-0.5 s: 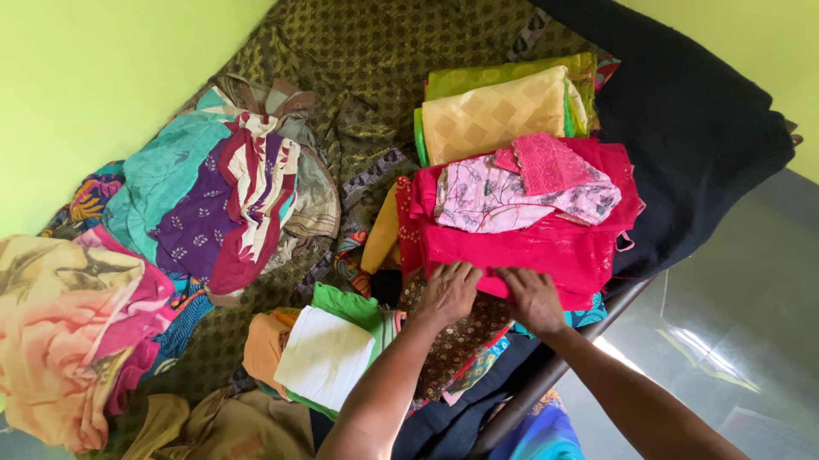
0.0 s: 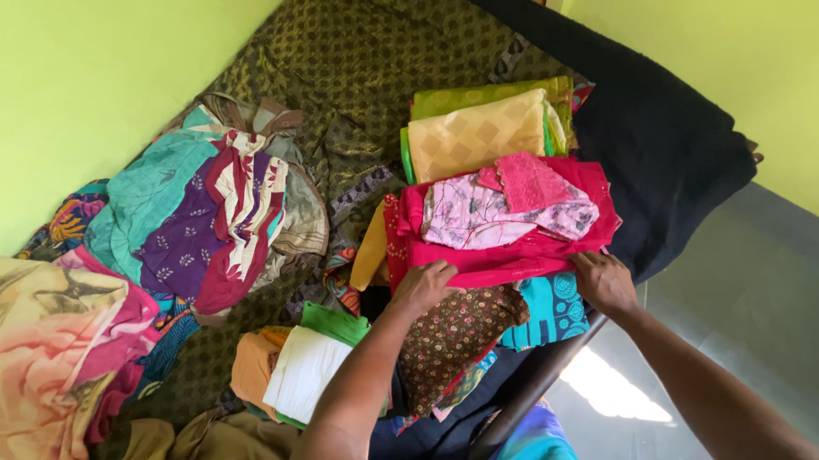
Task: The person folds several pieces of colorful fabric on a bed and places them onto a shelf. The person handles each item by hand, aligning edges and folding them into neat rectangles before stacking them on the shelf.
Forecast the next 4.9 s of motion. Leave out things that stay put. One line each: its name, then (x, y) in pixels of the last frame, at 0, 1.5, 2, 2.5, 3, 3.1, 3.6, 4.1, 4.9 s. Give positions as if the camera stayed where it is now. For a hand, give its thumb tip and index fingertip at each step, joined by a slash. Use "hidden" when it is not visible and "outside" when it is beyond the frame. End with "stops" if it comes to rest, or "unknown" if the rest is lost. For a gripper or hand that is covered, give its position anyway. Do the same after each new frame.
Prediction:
bright pink-red fabric: (507, 243) (505, 204) (503, 201) (502, 204) (502, 217) (503, 217) (569, 200) outside outside
left hand: (458, 292)/(452, 271) (512, 177)/(495, 185) (488, 177)/(468, 189) (487, 177)/(473, 184) (457, 225)/(464, 205) (455, 221)/(463, 208) (485, 206)/(504, 198) (640, 219)/(651, 218) outside
right hand: (578, 268)/(571, 257) (515, 168)/(520, 169) (512, 165)/(515, 155) (515, 171)/(528, 166) (527, 205)/(523, 180) (530, 207)/(523, 177) (615, 191)/(568, 183) outside/(802, 231) unknown

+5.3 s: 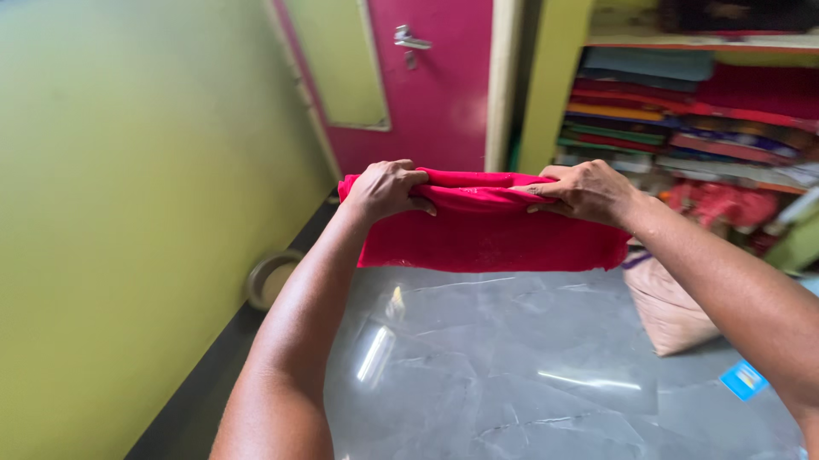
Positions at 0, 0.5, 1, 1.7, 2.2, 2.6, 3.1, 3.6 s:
bright pink-red fabric: (484, 225) (561, 165) (652, 145) (788, 130) outside outside outside outside
left hand: (434, 212)/(422, 184) (509, 148)/(496, 114) (567, 138)/(573, 89) (695, 91)/(694, 66) (729, 60)/(736, 41) (775, 17)/outside outside outside
right hand: (536, 208)/(515, 190) (609, 147)/(635, 128) (697, 118)/(726, 103) outside outside outside outside outside

